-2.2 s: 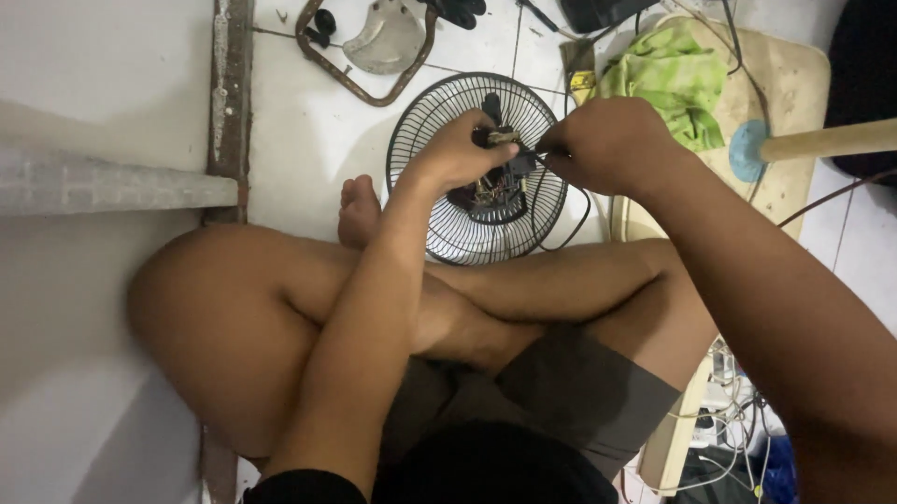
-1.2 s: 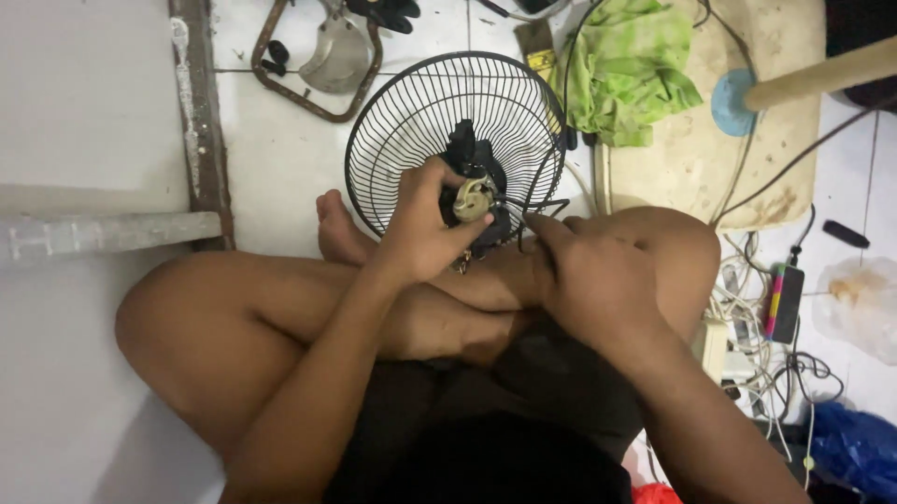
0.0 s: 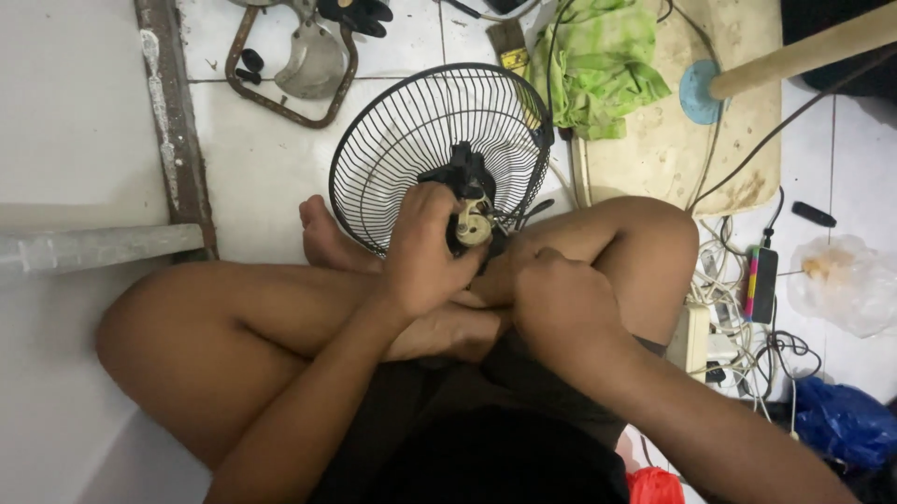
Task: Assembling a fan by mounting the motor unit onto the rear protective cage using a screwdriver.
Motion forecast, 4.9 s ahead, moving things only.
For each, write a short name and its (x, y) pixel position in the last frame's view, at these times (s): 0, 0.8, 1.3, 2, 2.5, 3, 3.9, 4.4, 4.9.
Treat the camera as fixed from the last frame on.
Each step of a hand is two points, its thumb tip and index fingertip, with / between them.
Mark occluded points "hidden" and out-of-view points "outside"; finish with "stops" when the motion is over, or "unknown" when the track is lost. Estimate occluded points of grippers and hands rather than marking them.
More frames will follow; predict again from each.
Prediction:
black wire fan cage with motor: (444, 171) (441, 165) (435, 167) (436, 164) (414, 164) (426, 157) (421, 144) stops
black-handled screwdriver: (513, 248) (527, 250) (518, 246) (524, 243) (571, 232) (492, 225) (504, 166) (522, 175) (517, 162)
left hand: (485, 249)/(461, 215) (485, 228)/(456, 202) (481, 226)/(451, 203) (486, 221)/(454, 192) (448, 164)/(419, 148) (431, 122)/(408, 125) (401, 149)/(388, 143) (449, 187)/(438, 152) (428, 153)/(423, 127)
right hand: (535, 275)/(538, 281) (512, 227)/(506, 230) (525, 267)/(519, 273) (510, 231)/(513, 207) (549, 236)/(538, 220) (464, 241)/(477, 230) (483, 167)/(485, 166) (521, 150)/(515, 161) (506, 147)/(501, 154)

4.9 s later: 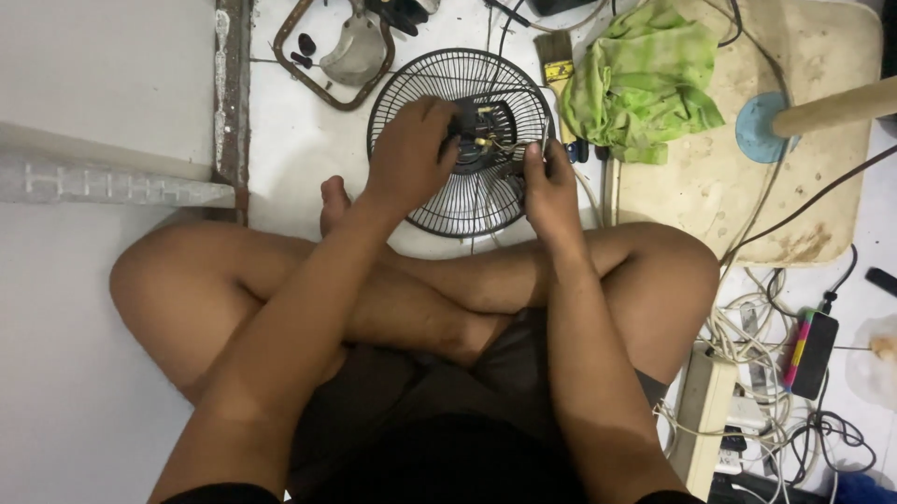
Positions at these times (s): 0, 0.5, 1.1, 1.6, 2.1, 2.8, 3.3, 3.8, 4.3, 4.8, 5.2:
black wire fan cage with motor: (464, 141) (470, 141) (478, 155) stops
black-handled screwdriver: (547, 161) (579, 157) (593, 160) (566, 160) (566, 175) (559, 196) (532, 204) (523, 209) (524, 204) stops
left hand: (455, 140)/(453, 114) (437, 154)/(448, 111) (329, 96)/(324, 89) (338, 96)/(334, 89) (363, 110)/(364, 98) (440, 189)/(445, 179) (485, 193)/(484, 187) (476, 192)/(476, 186) (480, 177)/(482, 167) (469, 186)/(483, 167) (473, 180)/(477, 167)
right hand: (536, 144)/(533, 152) (560, 151)/(577, 137) (592, 144)/(587, 145) (567, 144)/(563, 151) (566, 156)/(565, 162) (538, 197)/(552, 189) (502, 189)/(522, 187) (496, 190)/(514, 196) (502, 192)/(510, 184) stops

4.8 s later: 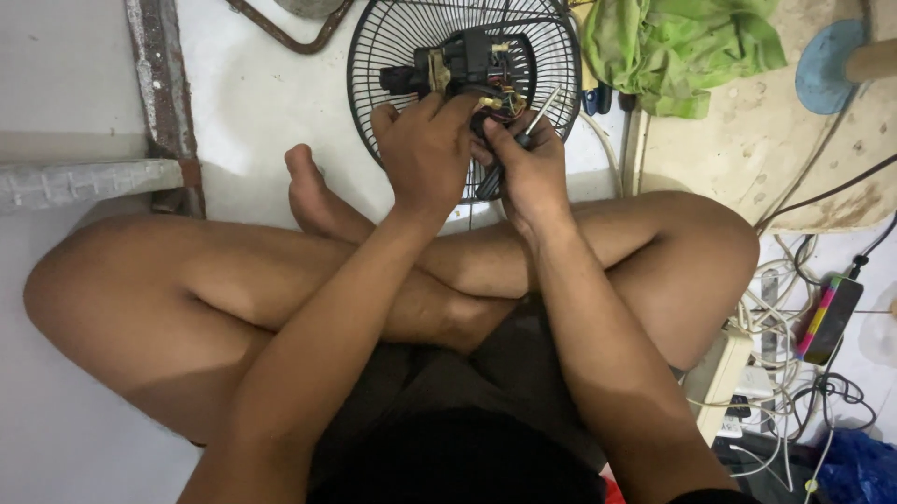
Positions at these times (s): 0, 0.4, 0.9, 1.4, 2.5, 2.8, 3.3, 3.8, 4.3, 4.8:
right hand: (491, 126)/(508, 124) (492, 125)/(507, 124) (488, 130)/(501, 127) (489, 130)/(503, 135) (485, 130)/(494, 128) (483, 131)/(495, 132) (485, 132)/(495, 131) (487, 132)/(503, 142) (490, 132)/(499, 134) (489, 132)/(496, 124)

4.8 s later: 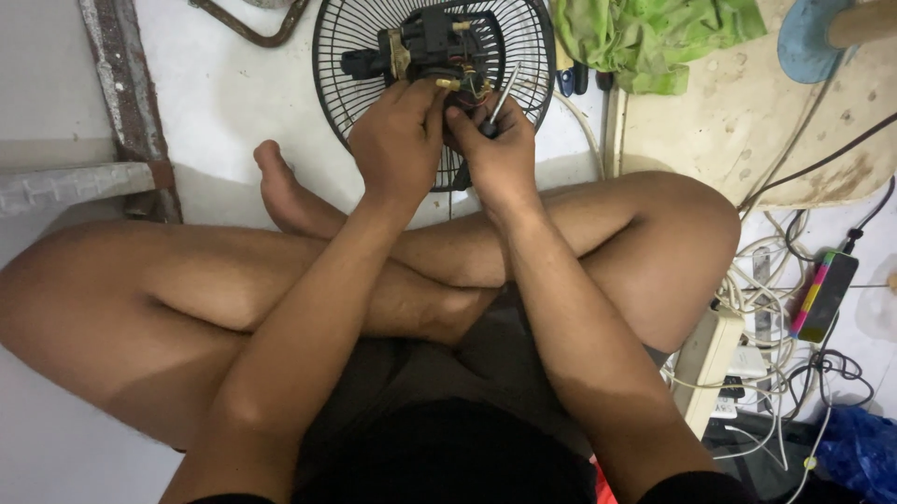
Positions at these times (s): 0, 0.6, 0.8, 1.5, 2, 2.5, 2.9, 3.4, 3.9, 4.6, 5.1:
black wire fan cage with motor: (433, 66) (433, 66) (433, 66) (414, 50) (407, 52) (406, 51) (409, 54) (413, 54) (412, 50) (400, 47) (407, 43)
black-handled screwdriver: (488, 126) (489, 125) (490, 120) (525, 135) (477, 119) (469, 122) (474, 118) (472, 114) (477, 107) (483, 120) (483, 87)
left hand: (435, 98)/(439, 86) (441, 103)/(437, 97) (438, 114)/(438, 91) (434, 100)/(433, 71) (431, 98)/(432, 71) (434, 96)/(435, 67) (435, 98)/(438, 70) (442, 99)/(439, 69) (437, 101)/(439, 72) (442, 104)/(431, 80) (446, 91)/(435, 78)
right hand: (455, 114)/(462, 106) (456, 117)/(470, 121) (462, 116)/(476, 120) (507, 153)/(527, 108) (483, 142)/(478, 109) (475, 142)/(471, 110) (479, 138)/(476, 106) (475, 134)/(462, 107) (475, 123)/(465, 96) (496, 146)/(491, 119) (480, 98)/(468, 83)

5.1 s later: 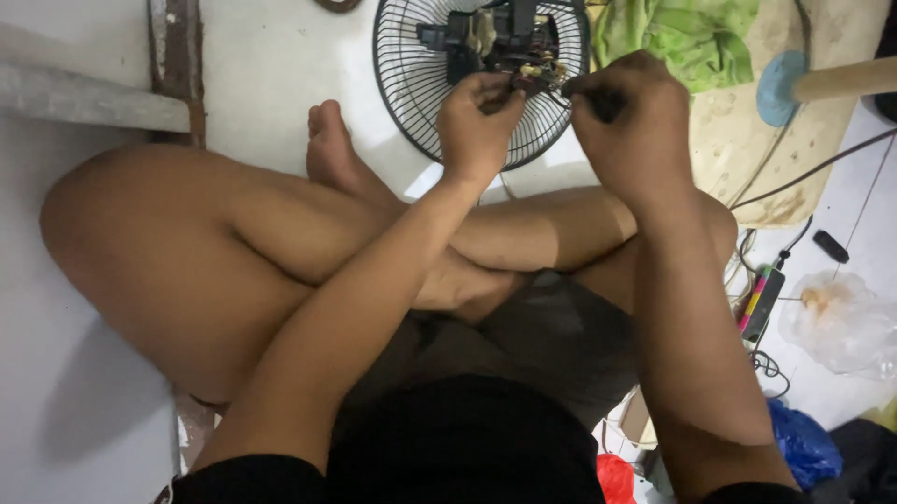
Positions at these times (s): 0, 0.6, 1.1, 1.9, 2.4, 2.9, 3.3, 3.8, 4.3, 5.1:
black-handled screwdriver: (589, 95) (576, 57) (561, 53) (556, 52) (555, 58) (554, 58) (552, 55) (557, 56) (555, 57) (545, 75)
left hand: (519, 100)/(509, 87) (521, 92)/(506, 96) (521, 93)/(503, 92) (519, 90)/(499, 94) (518, 91)/(498, 92) (517, 90)/(495, 92) (519, 89)/(497, 90) (516, 89)/(495, 93) (512, 91)/(475, 72) (512, 81)/(511, 19)
right hand: (582, 104)/(576, 90) (563, 68)/(583, 51) (571, 45)/(591, 20) (570, 41)/(584, 7) (570, 48)/(584, 25) (566, 36)/(608, 42) (558, 54)/(589, 41) (577, 66)/(602, 28) (581, 64)/(595, 28) (575, 68)/(584, 69)

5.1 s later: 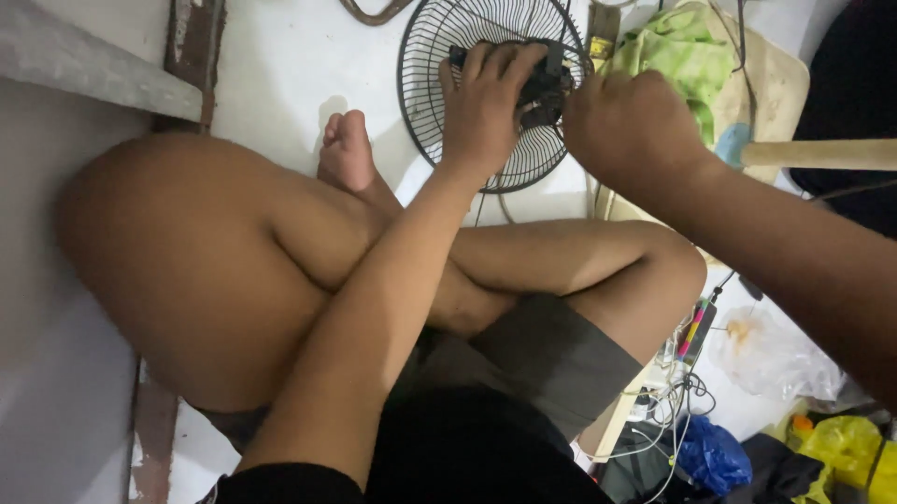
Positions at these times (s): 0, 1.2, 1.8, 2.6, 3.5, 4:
black-handled screwdriver: (566, 109) (591, 104) (584, 108) (562, 104) (593, 99) (568, 103)
right hand: (595, 107)/(602, 110) (569, 125)/(600, 124) (582, 120)/(595, 125) (584, 110)/(593, 115) (578, 111)/(585, 117) (567, 104)/(591, 115)

